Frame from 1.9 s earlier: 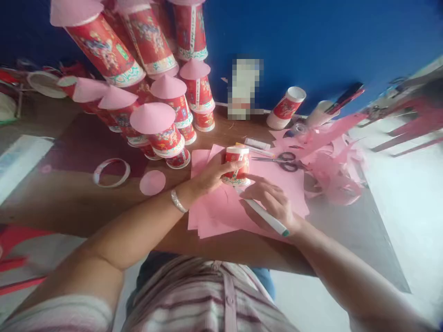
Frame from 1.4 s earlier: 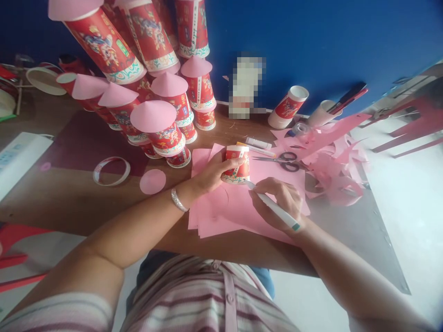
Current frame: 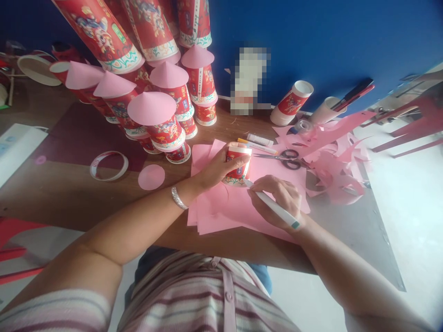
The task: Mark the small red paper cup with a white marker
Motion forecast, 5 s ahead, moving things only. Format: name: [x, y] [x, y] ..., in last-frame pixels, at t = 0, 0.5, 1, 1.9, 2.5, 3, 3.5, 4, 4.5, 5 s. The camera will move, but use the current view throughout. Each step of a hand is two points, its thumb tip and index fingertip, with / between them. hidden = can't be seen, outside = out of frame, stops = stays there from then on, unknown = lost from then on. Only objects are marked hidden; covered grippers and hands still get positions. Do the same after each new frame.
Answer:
left hand: [249, 156]/[246, 151] [249, 157]/[245, 152] [252, 158]/[246, 152] [248, 149]/[245, 158] [240, 146]/[246, 141] [244, 152]/[248, 151] [245, 154]/[248, 153] [248, 156]/[249, 153] stops
right hand: [253, 188]/[252, 192] [252, 187]/[250, 192] [256, 183]/[256, 189] [252, 192]/[252, 198] [247, 198]/[246, 204] [257, 187]/[257, 193] [257, 187]/[257, 191] [254, 183]/[253, 190] [254, 183]/[252, 188] [257, 181]/[255, 186]

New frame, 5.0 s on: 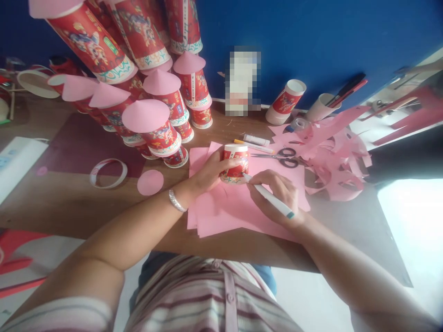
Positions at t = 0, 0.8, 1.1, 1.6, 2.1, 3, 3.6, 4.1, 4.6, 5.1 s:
small red paper cup: [235, 163] [236, 160] [234, 161] [234, 162] [234, 162] [234, 156] [233, 155] [233, 154] [230, 156] [226, 150]
white marker with green end: [271, 197] [268, 208] [263, 211] [272, 202] [271, 202] [269, 208] [269, 214] [267, 212] [263, 211] [272, 204]
left hand: [244, 160]/[243, 155] [236, 154]/[242, 146] [242, 157]/[245, 153] [241, 157]/[243, 156] [241, 156]/[242, 156] [230, 148]/[235, 148] [230, 147]/[236, 147] [228, 146]/[233, 146] [231, 152]/[236, 151] [223, 145]/[230, 142]
right hand: [253, 181]/[252, 186] [247, 194]/[247, 201] [243, 200]/[242, 205] [252, 185]/[251, 191] [252, 185]/[251, 191] [247, 195]/[247, 199] [247, 200]/[246, 206] [246, 200]/[244, 205] [245, 203]/[244, 206] [249, 189]/[248, 193]

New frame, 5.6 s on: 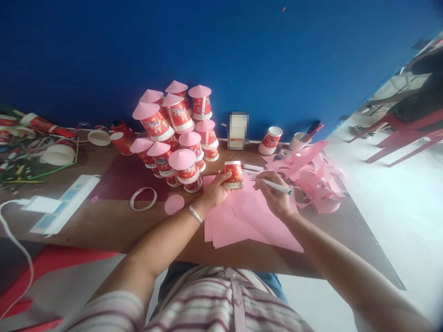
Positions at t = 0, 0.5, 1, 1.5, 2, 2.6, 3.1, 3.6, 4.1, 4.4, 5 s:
white marker with green end: [272, 184] [267, 179] [271, 176] [269, 176] [269, 186] [260, 188] [252, 190] [254, 190] [263, 186] stops
left hand: [231, 172]/[233, 171] [230, 173]/[234, 172] [227, 170]/[232, 168] [229, 170]/[233, 168] [240, 181]/[237, 171] [244, 186]/[239, 173] [246, 189]/[241, 173] [245, 185]/[239, 173] [242, 184]/[240, 175] [240, 182]/[241, 175] [239, 179]/[240, 174]
right hand: [256, 178]/[258, 180] [256, 174]/[257, 177] [262, 170]/[262, 173] [258, 171]/[259, 176] [254, 180]/[256, 180] [246, 179]/[245, 178] [243, 182]/[241, 181] [246, 180]/[243, 179] [252, 176]/[251, 177] [253, 174]/[253, 176] [251, 178]/[252, 180]

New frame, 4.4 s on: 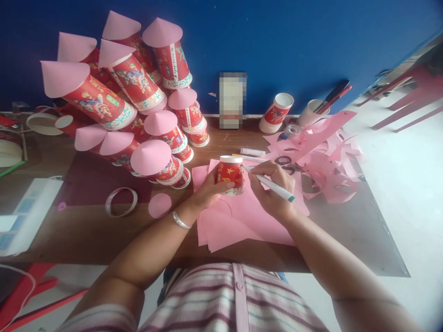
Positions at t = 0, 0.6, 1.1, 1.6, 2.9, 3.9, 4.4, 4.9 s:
white marker with green end: [271, 185] [271, 189] [257, 206] [249, 202] [246, 206] [256, 202] [263, 199] [263, 198]
left hand: [235, 183]/[236, 169] [235, 179]/[236, 169] [243, 186]/[235, 167] [245, 190]/[237, 167] [246, 189]/[234, 165] [238, 182]/[232, 165] stops
right hand: [253, 172]/[254, 176] [250, 178]/[252, 182] [243, 189]/[239, 192] [241, 189]/[234, 189] [240, 193]/[234, 196] [243, 188]/[241, 190] [250, 183]/[247, 188] [251, 183]/[248, 188]

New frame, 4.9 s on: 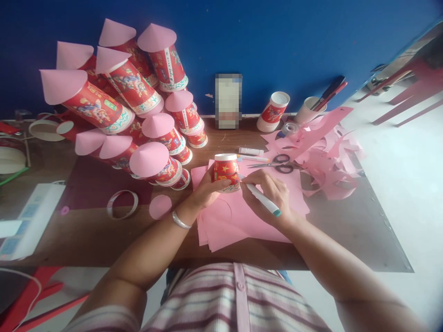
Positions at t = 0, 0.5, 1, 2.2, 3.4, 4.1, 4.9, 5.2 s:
white marker with green end: [260, 196] [253, 204] [247, 203] [261, 194] [262, 200] [262, 196] [259, 200] [270, 198]
left hand: [233, 181]/[234, 169] [241, 185]/[231, 164] [245, 189]/[231, 166] [236, 182]/[234, 170] stops
right hand: [249, 182]/[245, 187] [242, 188]/[235, 190] [238, 190]/[232, 191] [249, 179]/[245, 184] [247, 183]/[244, 187] [249, 181]/[245, 185] [246, 187]/[242, 191] [251, 183]/[251, 185]

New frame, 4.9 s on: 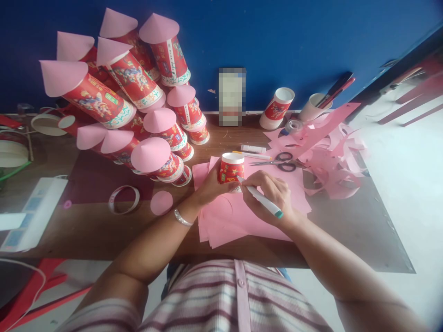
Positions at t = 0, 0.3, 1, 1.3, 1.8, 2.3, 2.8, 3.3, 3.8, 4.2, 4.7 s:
white marker with green end: [261, 197] [273, 196] [280, 175] [262, 201] [260, 197] [278, 185] [272, 186] [270, 191] [270, 193] [267, 198] [268, 194]
left hand: [239, 184]/[236, 163] [239, 182]/[235, 166] [237, 176]/[234, 161] [238, 178]/[231, 163] [240, 179]/[233, 162] [234, 175]/[232, 160] [237, 178]/[237, 166] [236, 172]/[235, 163] [236, 175]/[235, 166] [235, 177]/[234, 166] [239, 178]/[226, 159]
right hand: [248, 184]/[244, 189] [253, 180]/[253, 182] [258, 172]/[262, 175] [246, 186]/[243, 189] [245, 184]/[242, 187] [255, 178]/[257, 181] [250, 183]/[253, 186] [248, 190]/[250, 192] [249, 189]/[250, 191] [248, 186]/[247, 188] [249, 184]/[247, 185]

